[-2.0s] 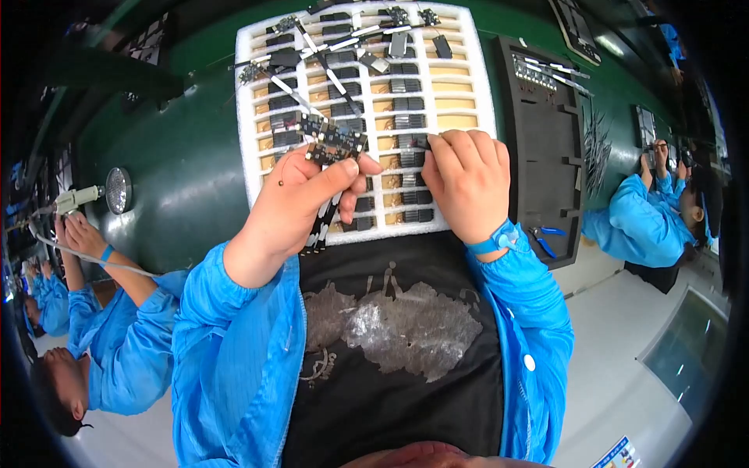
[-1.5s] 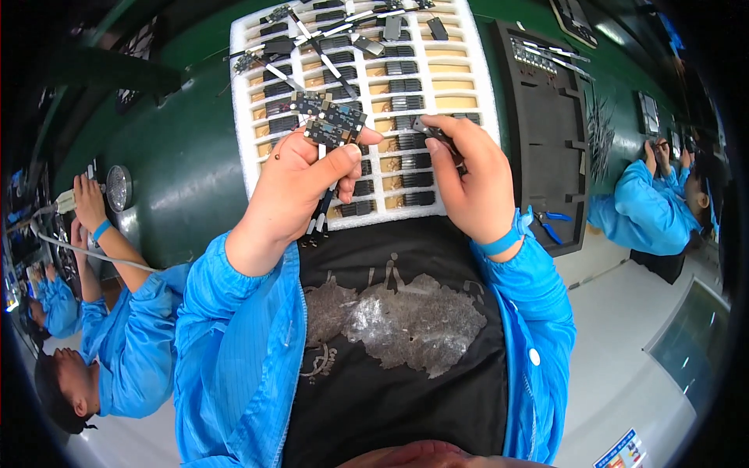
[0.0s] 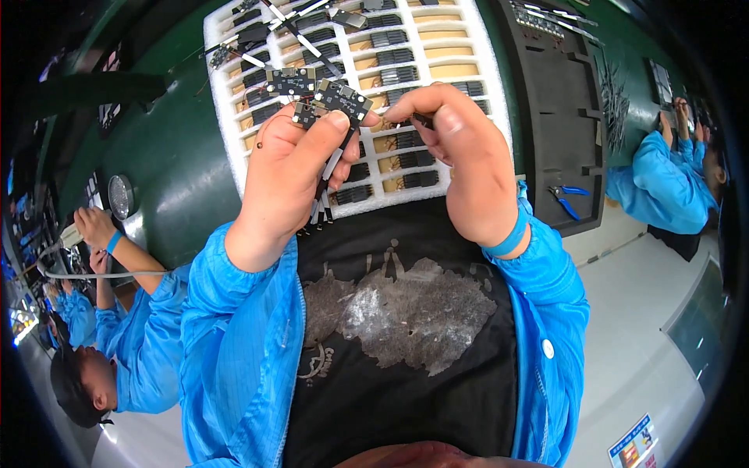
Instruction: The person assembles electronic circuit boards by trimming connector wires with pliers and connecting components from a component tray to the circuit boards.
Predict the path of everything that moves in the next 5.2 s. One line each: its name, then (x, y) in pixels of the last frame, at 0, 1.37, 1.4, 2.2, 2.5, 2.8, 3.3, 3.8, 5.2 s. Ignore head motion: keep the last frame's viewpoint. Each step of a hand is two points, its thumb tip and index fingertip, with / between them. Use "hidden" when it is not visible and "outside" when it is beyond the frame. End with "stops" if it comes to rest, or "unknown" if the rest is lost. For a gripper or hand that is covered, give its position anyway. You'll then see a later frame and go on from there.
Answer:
bunch of circuit boards with ribbon cables: (322, 99) (317, 100) (315, 99) (306, 107) (306, 108) (306, 110) (315, 112) (321, 109) (137, 200)
small black wired component: (424, 121) hidden hidden hidden hidden hidden hidden hidden outside
black circuit board with ribbon cable: (346, 101) (353, 102) (353, 102) (355, 106) (355, 107) (353, 108) (362, 117) (367, 117) outside
left hand: (339, 114)/(365, 116) (353, 118)/(357, 115) (353, 117)/(357, 116) (357, 118)/(359, 125) (356, 118)/(359, 132) (359, 120)/(359, 134) (367, 133)/(365, 131) (371, 137)/(369, 130) (140, 191)/(147, 184)
right hand: (430, 113)/(409, 121) (410, 129)/(403, 136) (410, 130)/(405, 133) (394, 136)/(396, 128) (391, 138)/(397, 129) (391, 140)/(393, 130) (398, 140)/(392, 138) (402, 145)/(397, 146) outside

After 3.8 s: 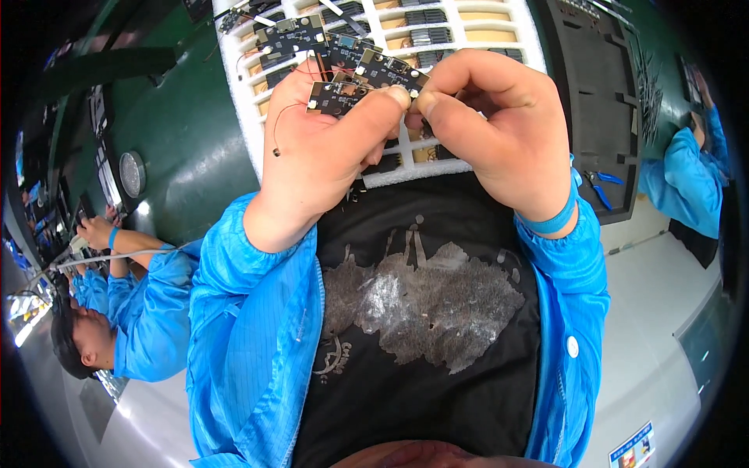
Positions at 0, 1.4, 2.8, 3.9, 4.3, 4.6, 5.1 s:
bunch of circuit boards with ribbon cables: (337, 64) (140, 177) (257, 141) (303, 116) (323, 100) (311, 104) (314, 101)
left hand: (397, 96)/(395, 89) (142, 167)/(150, 159) (307, 175)/(329, 126) (339, 143)/(343, 112) (342, 142)/(378, 132) (352, 134)/(385, 132) (372, 139)/(377, 110)

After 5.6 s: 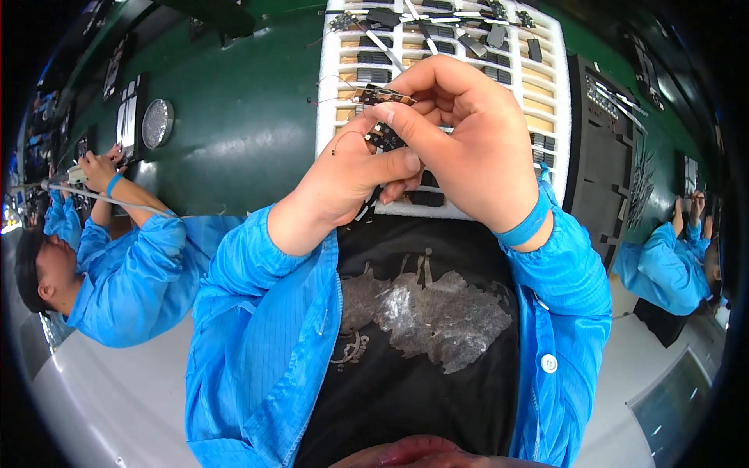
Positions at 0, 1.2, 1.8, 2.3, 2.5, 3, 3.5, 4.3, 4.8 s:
bunch of circuit boards with ribbon cables: (383, 123) (393, 103) (402, 104) (402, 98) (403, 94) (407, 102) (405, 111) (386, 112) (391, 125)
left hand: (422, 151)/(414, 118) (413, 118)/(428, 111) (409, 115)/(430, 116) (426, 117)/(437, 137) (417, 114)/(435, 141) (396, 117)/(434, 119) (382, 109)/(412, 119) (371, 75)/(410, 27) (347, 107)/(441, 49)
right hand: (391, 110)/(397, 95) (416, 100)/(418, 81) (427, 118)/(440, 104) (419, 103)/(414, 87) (417, 101)/(411, 76) (423, 101)/(413, 69) (430, 114)/(416, 85) (403, 137)/(398, 116) (403, 141)/(398, 109)

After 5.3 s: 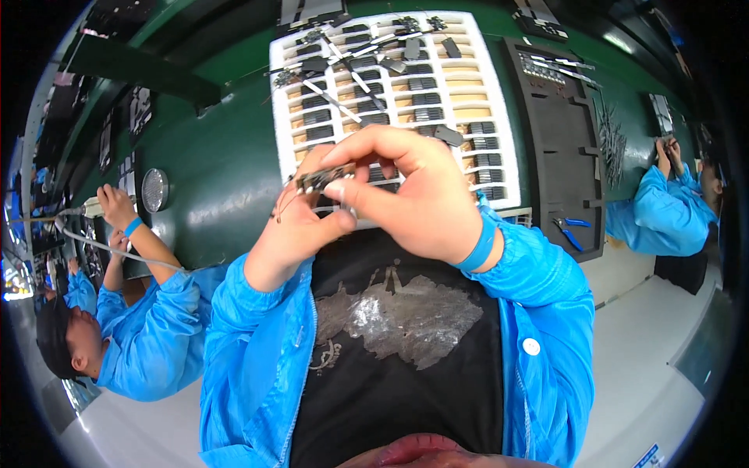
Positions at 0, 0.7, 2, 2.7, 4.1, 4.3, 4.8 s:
bunch of circuit boards with ribbon cables: (324, 179) (324, 180) (236, 171) (206, 198) (284, 200) (349, 198) (385, 163)
circuit board with attached black component: (437, 23) (437, 23) (459, 12) outside hidden hidden hidden
left hand: (330, 216)/(348, 146) (318, 173)/(370, 172) (225, 169)/(273, 149) (195, 200)/(238, 177) (275, 200)/(327, 208) (345, 192)/(376, 212) (403, 170)/(409, 179)
right hand: (343, 187)/(334, 163) (404, 171)/(405, 136) (461, 20)/(471, 27) outside (471, 127)/(476, 110) (466, 144)/(468, 132) (469, 143)/(473, 139)

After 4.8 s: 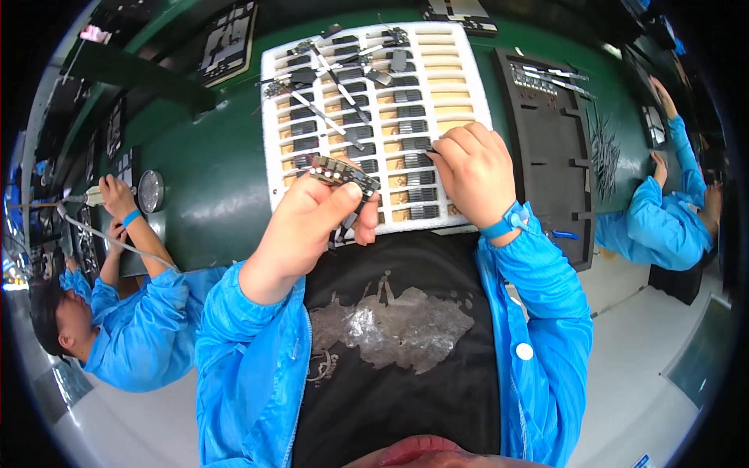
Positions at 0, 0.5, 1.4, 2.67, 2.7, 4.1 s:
bunch of circuit boards with ribbon cables: (344, 177) (352, 168) (359, 150) (356, 150) (357, 151) (341, 165)
small black wired component: (433, 151) (447, 162) (435, 172) (429, 179) (429, 178) (417, 198)
black circuit board with ribbon cable: hidden (368, 173) (377, 154) (378, 153) (378, 154) (366, 163)
left hand: (359, 183)/(370, 192) (369, 173)/(372, 184) (377, 160)/(386, 174) (377, 157)/(382, 179) (378, 158)/(383, 179) (370, 170)/(363, 165)
right hand: (441, 155)/(444, 151) (434, 166)/(425, 163) (414, 175)/(409, 170) (411, 177)/(406, 178) (410, 178)/(405, 179) (396, 182)/(398, 174)

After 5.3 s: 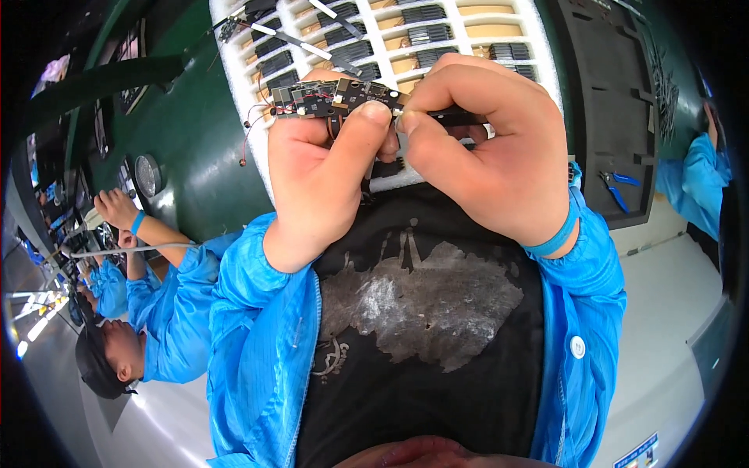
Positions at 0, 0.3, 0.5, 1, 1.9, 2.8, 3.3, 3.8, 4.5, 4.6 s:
bunch of circuit boards with ribbon cables: (331, 101) (327, 106) (323, 114) (326, 116) (327, 117) (341, 128) (350, 116) (292, 120) (177, 169) (185, 167)
small black wired component: (456, 117) (453, 118) (454, 116) (449, 122) (440, 140) (457, 154) (451, 141) (395, 128) outside outside
black circuit board with ribbon cable: (369, 97) (366, 102) (365, 105) (365, 111) (358, 118) (376, 129) (385, 119) (333, 128) outside outside
left hand: (375, 101)/(371, 102) (377, 111)/(366, 103) (375, 113)/(358, 103) (372, 118)/(360, 111) (358, 122)/(372, 154) (379, 137)/(381, 151) (384, 133)/(375, 142) (333, 141)/(325, 139) (173, 163)/(190, 156) (184, 162)/(201, 154)
right hand: (422, 123)/(424, 124) (416, 131)/(420, 132) (418, 127)/(417, 130) (416, 133)/(418, 134) (409, 149)/(411, 146) (422, 165)/(423, 157) (419, 157)/(416, 149) (370, 156)/(375, 137) outside outside

